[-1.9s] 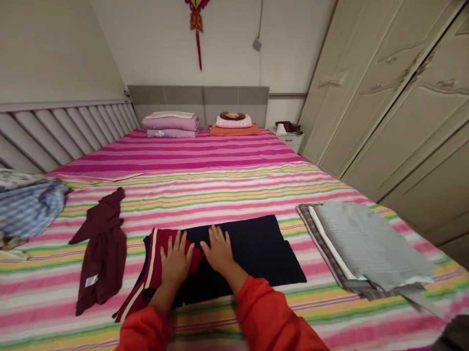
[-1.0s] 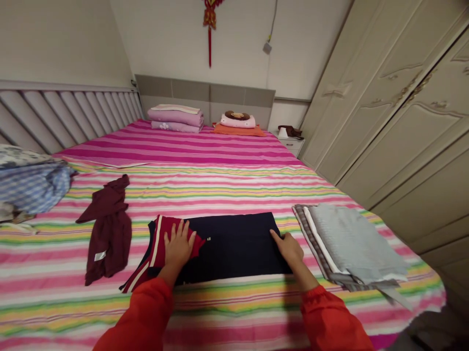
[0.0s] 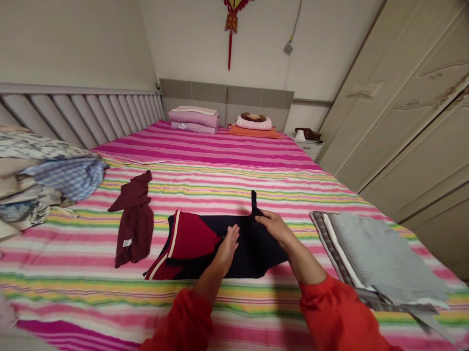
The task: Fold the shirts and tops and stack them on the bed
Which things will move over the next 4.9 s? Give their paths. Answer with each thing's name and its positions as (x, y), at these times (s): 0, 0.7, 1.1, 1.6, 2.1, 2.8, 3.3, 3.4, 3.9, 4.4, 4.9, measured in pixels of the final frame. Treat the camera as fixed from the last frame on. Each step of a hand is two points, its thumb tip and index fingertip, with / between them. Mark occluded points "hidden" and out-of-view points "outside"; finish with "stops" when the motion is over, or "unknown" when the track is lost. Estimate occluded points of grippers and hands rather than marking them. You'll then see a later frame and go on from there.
navy and red lettered T-shirt: (218, 246) (207, 246) (207, 244) (205, 242) (206, 245) (212, 247) (212, 247) (214, 249) (218, 257) (203, 257) (204, 257)
left hand: (228, 227)/(237, 224) (225, 238)/(218, 223) (255, 243)/(259, 232) (253, 224)/(254, 213) (256, 275)/(262, 255) (203, 257)/(207, 235) (225, 266)/(217, 242) (238, 281)/(222, 248) (249, 287)/(231, 259) (209, 279)/(212, 271) (181, 279)/(178, 268)
right hand: (252, 216)/(250, 211) (239, 256)/(238, 240) (233, 278)/(230, 254) (234, 278)/(230, 255) (256, 252)/(253, 243) (249, 244)/(251, 241) (246, 245)/(247, 241) (250, 245)/(248, 239) (232, 238)/(242, 219) (184, 254)/(191, 234) (203, 267)/(205, 245)

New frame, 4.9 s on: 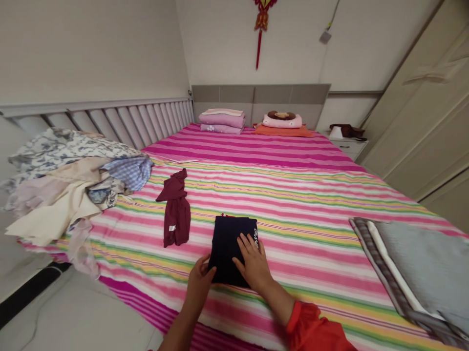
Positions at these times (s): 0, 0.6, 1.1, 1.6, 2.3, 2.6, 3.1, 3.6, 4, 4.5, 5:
navy and red lettered T-shirt: (234, 250) (233, 249) (232, 250) (232, 250) (232, 250) (232, 250) (232, 250) (232, 250) (232, 250) (231, 251) (286, 190)
left hand: (216, 265)/(211, 255) (226, 219)/(222, 222) (254, 254)/(265, 250) (256, 236)/(263, 229) (238, 217)/(241, 210) (231, 230)/(233, 219) (224, 225)/(223, 215) (224, 279)/(220, 238) (221, 284)/(220, 236) (210, 236)/(211, 225) (212, 238)/(213, 228)
right hand: (234, 258)/(235, 238) (210, 301)/(202, 270) (227, 302)/(218, 272) (226, 299)/(218, 272) (237, 285)/(230, 264) (234, 247)/(231, 230) (236, 233)/(234, 223) (227, 262)/(225, 242) (246, 270)/(246, 251) (243, 253)/(243, 252) (300, 226)/(286, 206)

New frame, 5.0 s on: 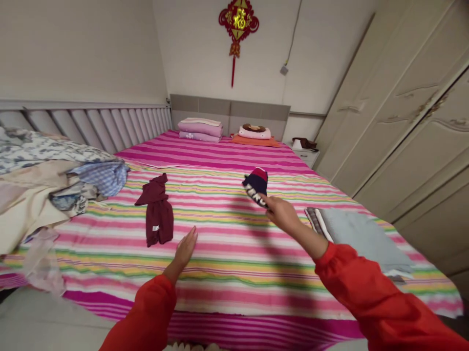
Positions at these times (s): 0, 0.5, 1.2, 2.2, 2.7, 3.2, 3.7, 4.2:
navy and red lettered T-shirt: (256, 186) (257, 243) (258, 242) (258, 242) (259, 233) (313, 234) (365, 235) (358, 238)
left hand: (195, 234)/(196, 227) (210, 235)/(211, 229) (253, 234)/(252, 224) (216, 234)/(216, 229) stops
right hand: (267, 213)/(257, 199) (267, 252)/(263, 239) (262, 233)/(264, 226) (273, 266)/(270, 245) (272, 245)/(261, 228) unknown

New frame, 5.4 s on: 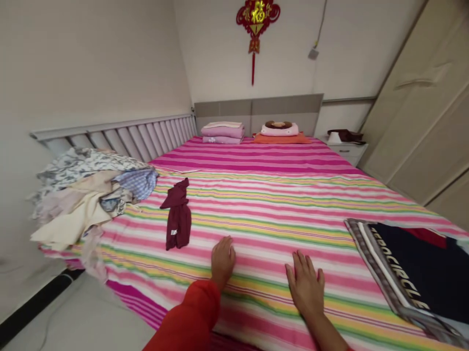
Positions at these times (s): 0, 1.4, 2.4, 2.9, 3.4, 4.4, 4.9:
maroon T-shirt: (178, 214) (246, 299) (249, 313) (248, 314) (245, 309) (255, 243) (255, 250)
left hand: (230, 247)/(233, 238) (264, 350)/outside (172, 326)/(183, 307) (166, 292)/(174, 275) (177, 215)/(183, 215) (199, 271)/(199, 265) (196, 270)/(189, 274)
right hand: (290, 264)/(294, 251) outside/(274, 332) outside outside (367, 280)/(369, 274) (340, 275)/(340, 271) (342, 288)/(341, 283)

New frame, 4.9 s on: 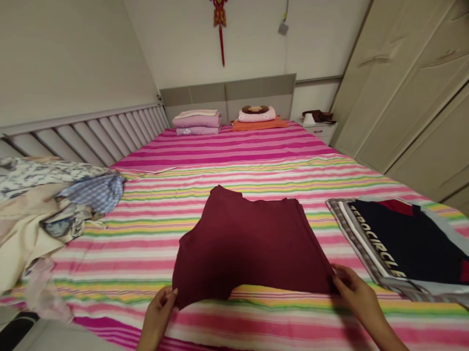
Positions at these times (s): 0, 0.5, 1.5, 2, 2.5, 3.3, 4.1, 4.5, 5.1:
maroon T-shirt: (245, 246) (248, 242) (231, 244) (264, 237) (229, 253) (246, 191) (255, 239) (256, 231) (252, 222)
left hand: (180, 287)/(174, 291) (199, 245)/(188, 238) (218, 240)/(217, 235) (91, 189)/(81, 183) (91, 124)/(90, 117) (198, 212)/(196, 217) (215, 297)/(215, 304) unknown
right hand: (331, 271)/(329, 265) (305, 241)/(311, 244) (305, 295)/(296, 290) (419, 183)/(402, 179) unknown

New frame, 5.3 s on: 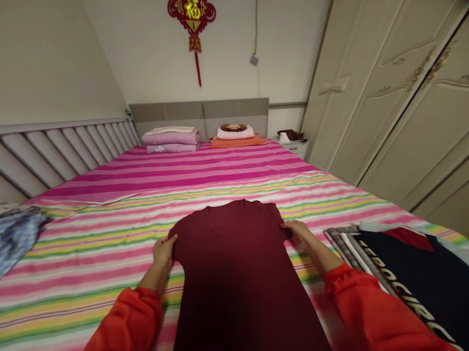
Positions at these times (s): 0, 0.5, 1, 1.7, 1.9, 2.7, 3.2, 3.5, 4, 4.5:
left hand: (179, 233)/(175, 234) (174, 227)/(175, 223) (219, 227)/(216, 217) (230, 250)/(231, 237) (202, 259)/(198, 245) (207, 326)/(203, 297) outside/(180, 346) outside outside/(241, 319) (215, 292)/(215, 270)
right hand: (277, 222)/(283, 225) (279, 209)/(282, 204) (243, 226)/(242, 216) (246, 250)/(241, 237) (280, 243)/(279, 231) (288, 307)/(283, 280) outside/(315, 316) outside outside/(255, 325) (267, 288)/(262, 266)

